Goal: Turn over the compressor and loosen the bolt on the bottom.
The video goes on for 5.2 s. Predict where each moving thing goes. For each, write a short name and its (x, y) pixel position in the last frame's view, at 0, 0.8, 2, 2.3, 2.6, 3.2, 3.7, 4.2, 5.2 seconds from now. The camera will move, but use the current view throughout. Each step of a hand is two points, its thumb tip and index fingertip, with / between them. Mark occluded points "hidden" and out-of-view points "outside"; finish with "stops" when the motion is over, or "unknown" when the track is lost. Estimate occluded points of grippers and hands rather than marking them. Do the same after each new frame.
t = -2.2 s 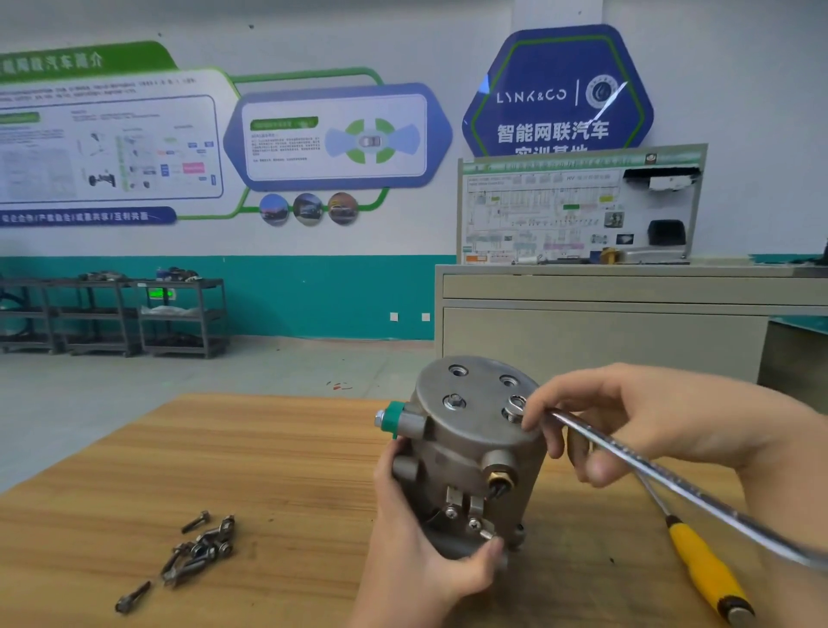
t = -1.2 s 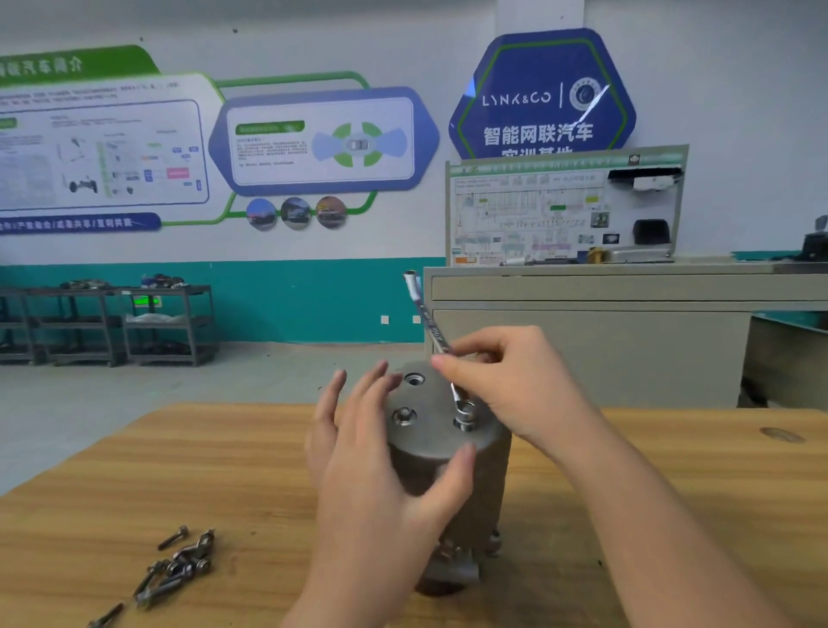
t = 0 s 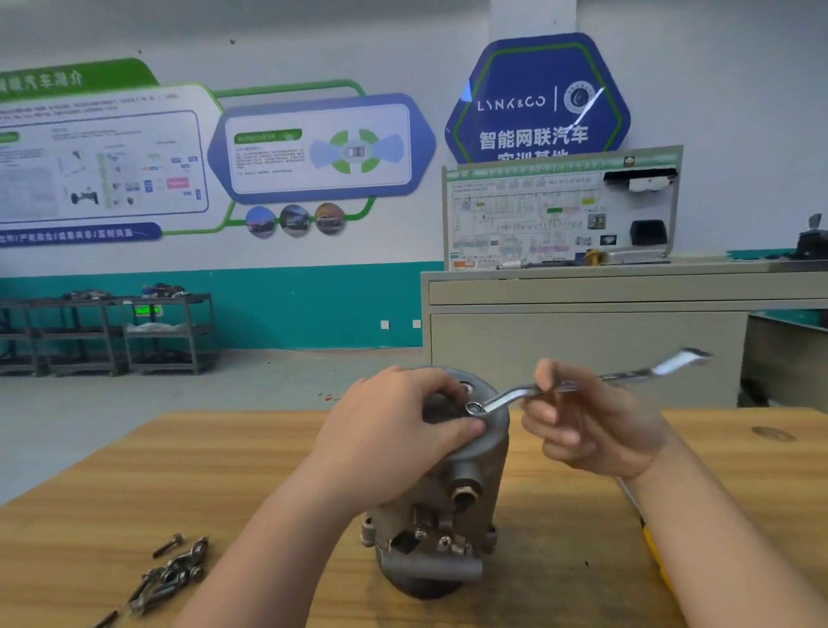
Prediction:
silver offset ring wrench: (589, 381) (565, 329) (627, 362) (530, 501) (628, 479) (489, 340) (332, 403) (616, 431) (551, 519)
steel bolt: (475, 413) (478, 411) (467, 409) (466, 410) (465, 410) (463, 411) (465, 415) (467, 419) (413, 418)
left hand: (486, 418)/(475, 390) (487, 410)/(495, 370) (481, 412)/(475, 385) (467, 405)/(478, 418) (482, 407)/(499, 379) (482, 409)/(465, 402) (432, 496)/(400, 407) (383, 472)/(393, 447) (430, 437)/(433, 362)
right hand: (546, 368)/(511, 384) (537, 304)/(540, 326) (524, 344)/(551, 387) (478, 365)/(505, 430) (533, 359)/(535, 415) (460, 345)/(479, 382) (390, 410)/(403, 394) (520, 373)/(491, 387) (464, 446)/(451, 464)

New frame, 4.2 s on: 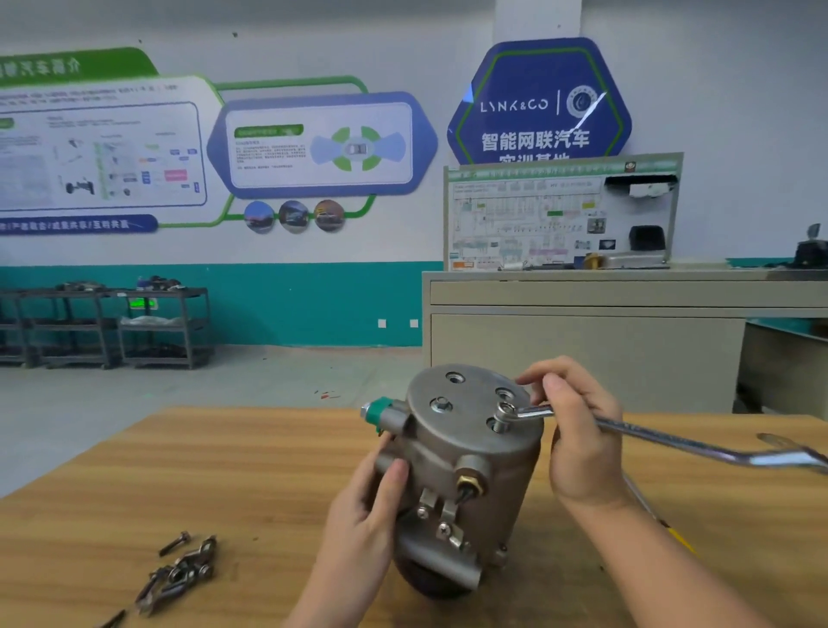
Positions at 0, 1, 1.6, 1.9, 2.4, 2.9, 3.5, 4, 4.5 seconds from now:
gray metal compressor: (461, 479) (447, 490) (428, 485) (428, 485) (428, 485) (428, 485) (456, 483) (451, 481) (436, 483)
silver offset ring wrench: (647, 435) (593, 524) (640, 464) (560, 518) (403, 556) (418, 554) (640, 416) (506, 352) (413, 497)
steel bolt: (502, 421) (471, 419) (343, 332) (281, 407) (197, 507) (132, 585) stops
steel bolt: (441, 404) (441, 404) (441, 404) (441, 404) (409, 422) (424, 427) (517, 411) (519, 417) hidden
left hand: (404, 472)/(409, 447) (461, 438)/(461, 362) (368, 332)/(362, 332) (169, 504)/(172, 529) (186, 539)/(181, 566) (341, 387)/(355, 366) (430, 469)/(392, 382) (429, 472)/(392, 385) (458, 521)/(385, 398)
right hand: (546, 374)/(516, 389) (501, 448)/(484, 466) (516, 390)/(543, 426) (452, 423)/(480, 461) (380, 446)/(398, 480) (388, 454)/(409, 506) (608, 390)/(590, 393) (498, 351)/(497, 361) (391, 445)/(435, 473)

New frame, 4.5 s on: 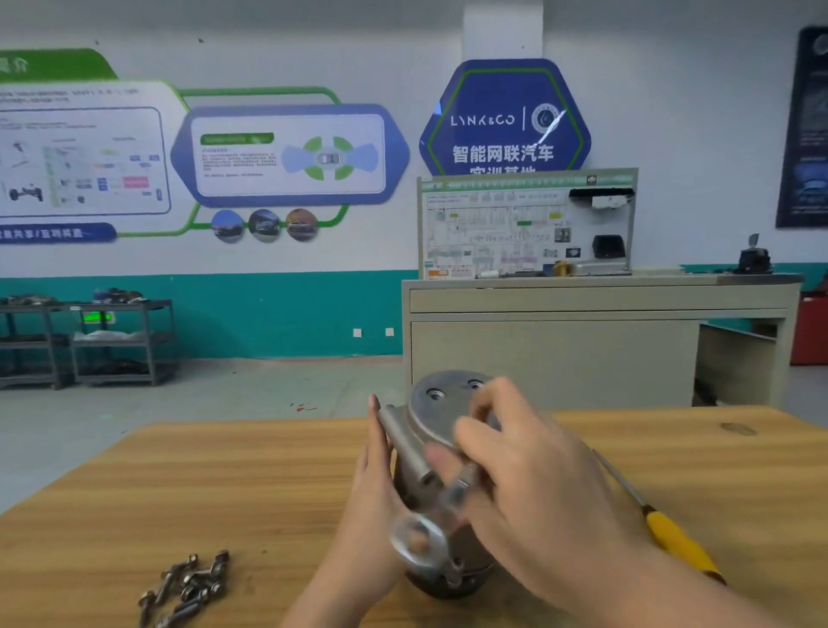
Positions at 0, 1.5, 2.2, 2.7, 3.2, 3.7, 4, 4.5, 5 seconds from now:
gray metal compressor: (453, 482) (476, 476) (472, 476) (465, 478) (443, 484) (456, 481) (462, 481) (441, 485) (463, 481)
silver offset ring wrench: (455, 489) (432, 357) (636, 402) (436, 354) (435, 502) (635, 410) (508, 353) (422, 453) (639, 410)
steel bolt: hidden hidden (519, 407) (513, 411) (506, 413) (499, 414) (508, 412) stops
left hand: (483, 514)/(398, 403) (478, 539)/(417, 458) (455, 554)/(406, 458) (443, 557)/(403, 462) (428, 562)/(401, 474) (436, 569)/(398, 469) (443, 566)/(401, 468) (444, 552)/(408, 473) (450, 562)/(404, 468)
right hand: (431, 443)/(473, 467) (451, 372)/(457, 373) (581, 381)/(566, 391) (425, 360)/(445, 371) (441, 492)/(434, 437) (574, 397)/(562, 397) (491, 354)/(481, 359) (439, 446)/(431, 438) (582, 398)/(576, 404)

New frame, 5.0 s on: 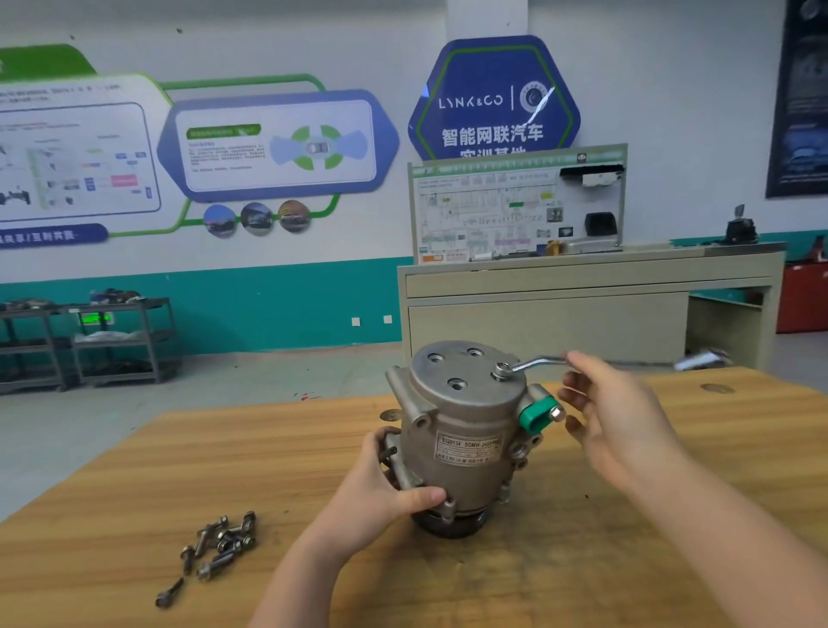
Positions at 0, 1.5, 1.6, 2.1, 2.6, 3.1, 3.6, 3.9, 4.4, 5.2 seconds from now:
silver offset ring wrench: (611, 364) (627, 381) (609, 360) (475, 318) (399, 408) (625, 405) (439, 320) (392, 398) (633, 388) (641, 353)
right hand: (562, 358)/(556, 363) (559, 352)/(531, 354) (553, 343)/(538, 343) (462, 319)/(475, 333) (409, 382)/(435, 396) (559, 375)/(529, 377) (440, 328)/(445, 337) (403, 410)/(444, 397) (545, 362)/(521, 377) (591, 314)/(613, 358)

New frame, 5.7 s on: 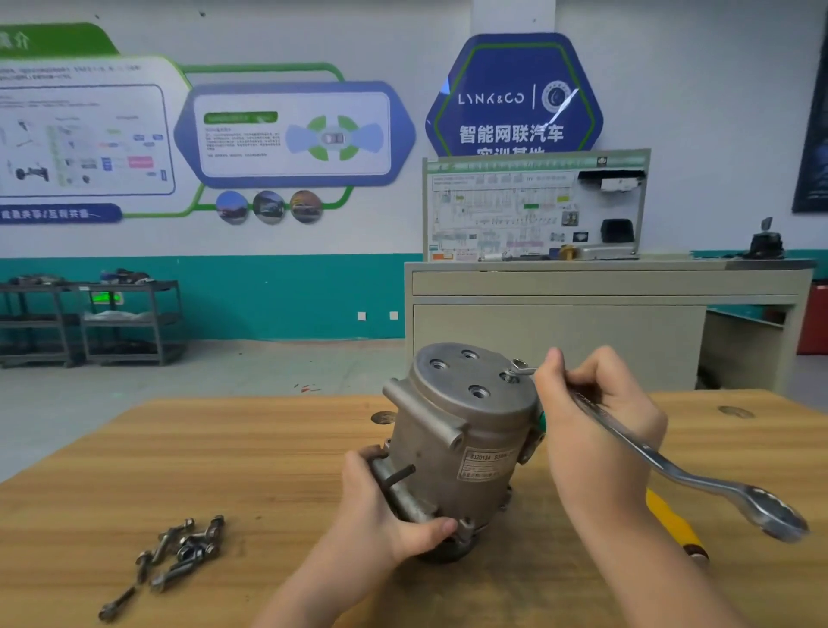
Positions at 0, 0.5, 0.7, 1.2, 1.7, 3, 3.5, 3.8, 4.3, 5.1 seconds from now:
silver offset ring wrench: (627, 438) (561, 396) (512, 350) (602, 358) (496, 298) (556, 393) (644, 406) (518, 327) (401, 430) (634, 383)
steel bolt: (512, 375) (503, 380) (500, 381) (492, 385) (491, 384) hidden (492, 380) (510, 380) (498, 384) (474, 390)
left hand: (460, 539)/(390, 451) (474, 529)/(390, 451) (475, 524)/(389, 455) (413, 526)/(373, 436) (414, 532)/(377, 442) (462, 534)/(385, 452) (421, 517)/(378, 454) (423, 510)/(375, 427) (419, 520)/(383, 442) (493, 396)/(491, 367)
right hand: (555, 353)/(576, 408) (519, 340)/(545, 380) (500, 353)/(521, 364) (533, 344)/(545, 361) (477, 275)/(488, 301) (501, 341)/(530, 382) (563, 351)/(564, 390) (490, 316)/(502, 339) (416, 397)/(453, 403) (520, 368)/(528, 376)

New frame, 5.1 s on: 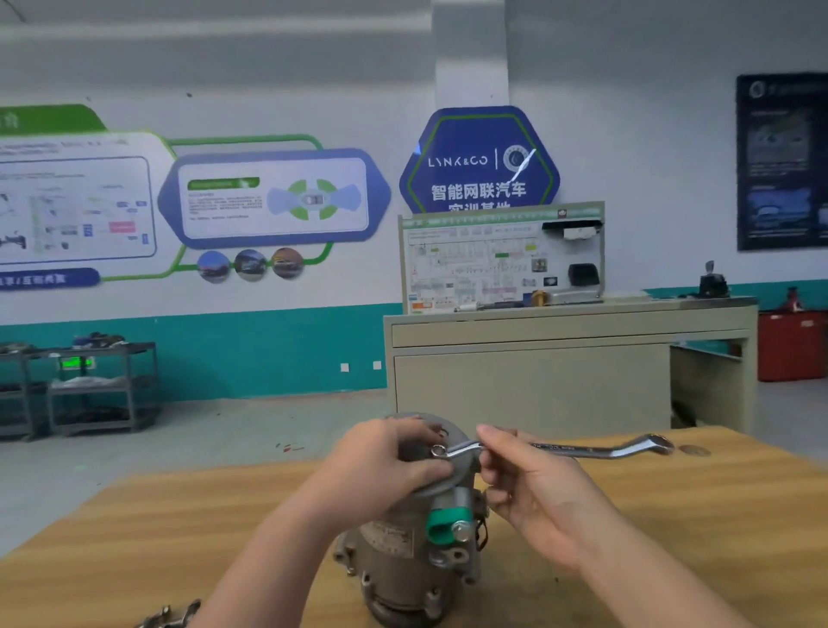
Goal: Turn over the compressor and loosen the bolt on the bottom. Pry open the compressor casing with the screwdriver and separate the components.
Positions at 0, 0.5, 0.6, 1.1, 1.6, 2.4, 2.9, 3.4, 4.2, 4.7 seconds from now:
gray metal compressor: (411, 524) (412, 521) (412, 521) (412, 521) (412, 521) (385, 516) (381, 512) (340, 526) (409, 551) (390, 573)
silver offset ring wrench: (554, 449) (525, 408) (510, 377) (497, 501) (576, 469) (579, 592) stops
steel bolt: (439, 454) (412, 405) hidden hidden hidden hidden hidden hidden outside outside
left hand: (453, 461)/(452, 433) (420, 409)/(431, 412) (376, 393)/(386, 393) (176, 572)/(171, 588) (429, 398)/(408, 358) (414, 419)/(390, 400) (415, 420)/(374, 401) (331, 483)/(302, 413) (356, 529)/(355, 469) (325, 523)/(336, 487)
right hand: (471, 436)/(479, 442) (488, 378)/(478, 382) (502, 367)/(499, 369) (448, 453)/(425, 450) (522, 410)/(497, 409) (576, 540)/(547, 543) (446, 502)/(429, 533) (392, 500)/(388, 493) (456, 490)/(510, 485) (460, 500)/(506, 491)

